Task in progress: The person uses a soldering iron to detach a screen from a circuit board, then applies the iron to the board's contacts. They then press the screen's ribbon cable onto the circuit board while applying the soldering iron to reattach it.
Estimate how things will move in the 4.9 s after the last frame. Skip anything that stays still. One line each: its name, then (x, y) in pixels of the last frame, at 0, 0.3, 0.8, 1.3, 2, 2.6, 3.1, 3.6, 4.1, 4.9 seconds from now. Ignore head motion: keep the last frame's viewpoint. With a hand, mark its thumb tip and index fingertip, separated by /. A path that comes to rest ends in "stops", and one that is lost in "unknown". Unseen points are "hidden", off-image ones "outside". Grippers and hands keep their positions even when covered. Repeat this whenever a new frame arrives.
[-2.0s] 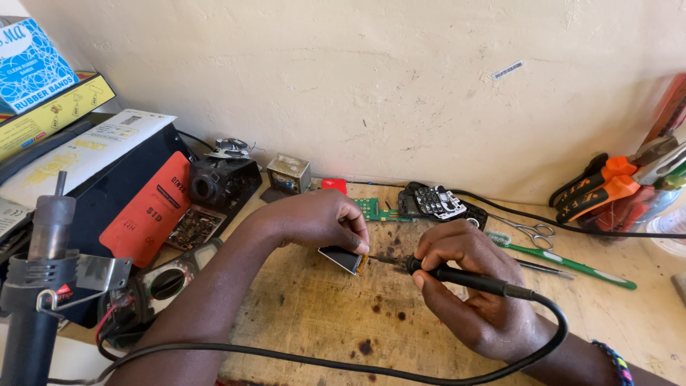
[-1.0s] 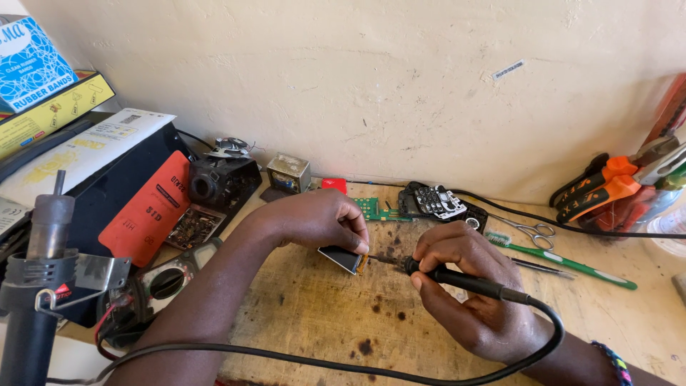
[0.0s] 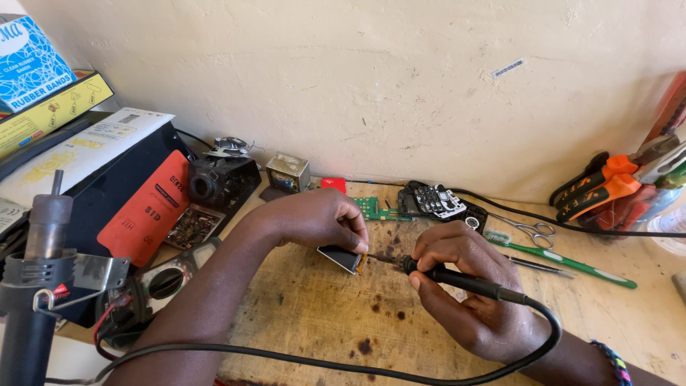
black soldering iron: (446, 276) (456, 274) (453, 270) (448, 272) (458, 272) (482, 225) (466, 229) (464, 230) (464, 232) (477, 232)
small phone screen with ribbon cable: (342, 257) (342, 257) (342, 257) (341, 257) (343, 257) (376, 229) (391, 242) (386, 241) (381, 239) (373, 220)
left hand: (367, 251)/(363, 252) (366, 250)/(362, 253) (366, 250)/(364, 252) (366, 250)/(364, 252) (367, 248)/(365, 253) (395, 208)/(402, 211) (405, 224)/(417, 221) (401, 222)/(411, 220) (397, 219)/(407, 218) (379, 234)/(383, 223)
right hand: (417, 272)/(423, 272) (423, 267)/(432, 269) (421, 265)/(431, 265) (416, 270)/(424, 270) (425, 266)/(434, 269) (462, 217)/(440, 213) (426, 241)/(426, 229) (436, 235)/(432, 233) (432, 243)/(435, 244) (461, 231)/(460, 209)

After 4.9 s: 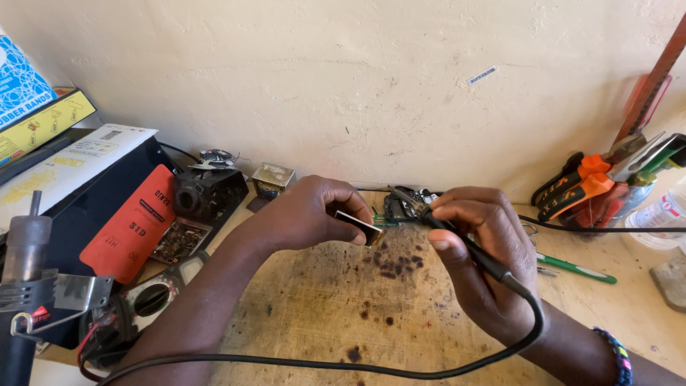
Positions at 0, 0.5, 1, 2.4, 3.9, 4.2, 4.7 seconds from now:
black soldering iron: (456, 234) (456, 226) (454, 248) (446, 270) (439, 259) stops
small phone screen with ribbon cable: (359, 225) (353, 241) stops
left hand: (365, 239)/(368, 228) (350, 262)/(360, 251) (343, 267)/(360, 251) (339, 267)/(365, 247) (335, 264)/(369, 239) stops
right hand: (440, 233)/(439, 212) (443, 229)/(450, 215) (426, 243)/(440, 239) (416, 266)/(422, 267) (420, 266)/(431, 259) stops

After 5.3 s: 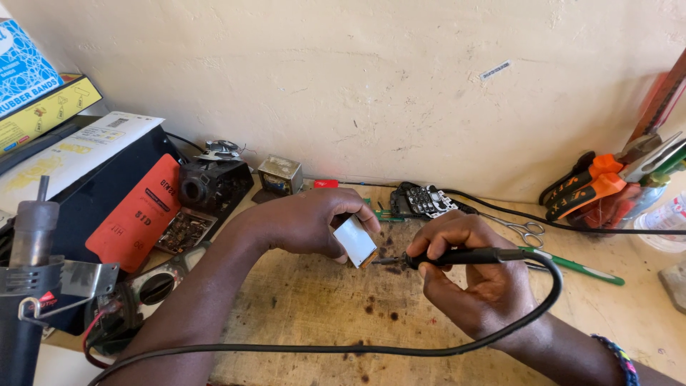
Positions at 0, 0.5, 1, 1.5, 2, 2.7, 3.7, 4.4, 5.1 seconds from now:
black soldering iron: (448, 257) (447, 255) (449, 253) (451, 252) (452, 251) (460, 251) (453, 256) (472, 257) (451, 262)
right hand: (426, 263)/(438, 256) (427, 261)/(438, 255) (427, 260)/(440, 253) (426, 259)/(443, 252) (428, 257)/(442, 251) (435, 256)/(449, 255) (430, 259)/(442, 255) (445, 255)/(460, 255) (425, 262)/(437, 260)

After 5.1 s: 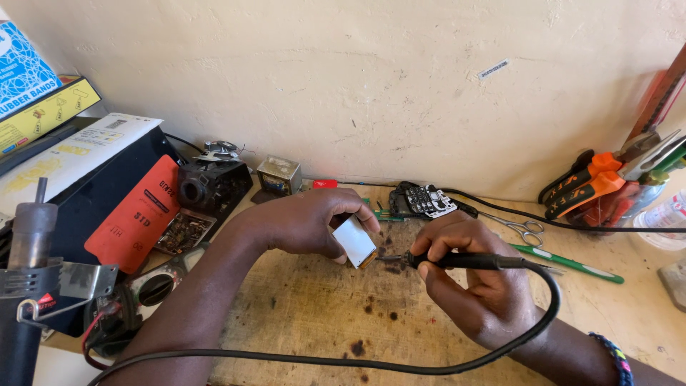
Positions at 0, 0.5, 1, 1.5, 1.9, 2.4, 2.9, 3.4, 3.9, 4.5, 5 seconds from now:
black soldering iron: (450, 261) (452, 261) (470, 259) (416, 159) (318, 176) (279, 106) (108, 142) (180, 247) (442, 120) (469, 211) (469, 248)
small phone screen with ribbon cable: (355, 241) (353, 241) (356, 238) (376, 267) (387, 262) (400, 248) (417, 264) (438, 284) (451, 285) stops
green circuit board: (379, 214) (379, 214) (379, 214) (379, 214) (379, 214) (379, 214) (379, 214) (379, 214) (369, 215) (372, 234) (371, 240)
left hand: (339, 262)/(375, 235) (340, 262)/(374, 234) (339, 257)/(377, 232) (398, 288)/(421, 265) (413, 278)/(408, 236) (428, 263)/(435, 244) (433, 264)/(430, 250) (446, 240)/(430, 243) (369, 206)/(361, 186) (374, 236)/(375, 225) (372, 246)/(360, 241)
right hand: (424, 261)/(436, 258) (428, 263)/(440, 258) (442, 256)/(455, 257) (383, 166)/(382, 152) (296, 194)/(294, 196) (253, 122)/(260, 128) (170, 134)/(149, 138) (198, 218)/(178, 219) (409, 124)/(414, 119) (435, 206)/(457, 204) (437, 238)/(448, 224)

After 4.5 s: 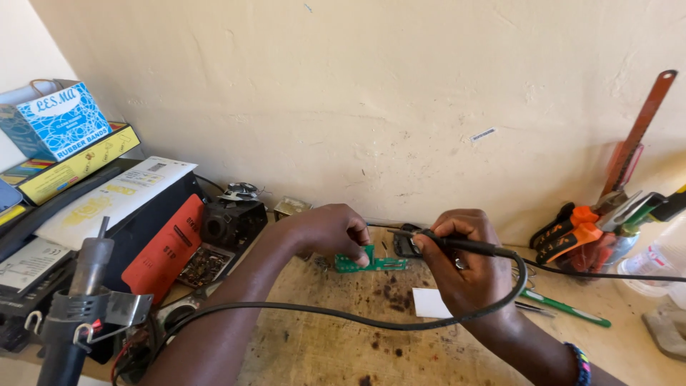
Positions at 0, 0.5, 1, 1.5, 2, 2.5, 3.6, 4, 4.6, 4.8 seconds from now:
black soldering iron: (450, 241) (449, 275) (446, 275) (438, 280) (432, 281) (430, 290) (427, 293) stops
left hand: (367, 264)/(369, 254) (365, 273)/(354, 269) (362, 270)/(334, 251) (364, 273)/(353, 272) (364, 275)/(351, 275) (363, 275)/(345, 272) stops
right hand: (421, 236)/(439, 235) (422, 265)/(431, 253) (421, 271)/(427, 263) (419, 280)/(420, 267) (411, 277)/(417, 270) (410, 285)/(411, 286) (403, 286)/(406, 282) (404, 286)/(406, 284) (403, 290)/(405, 285) (402, 291)/(402, 286)

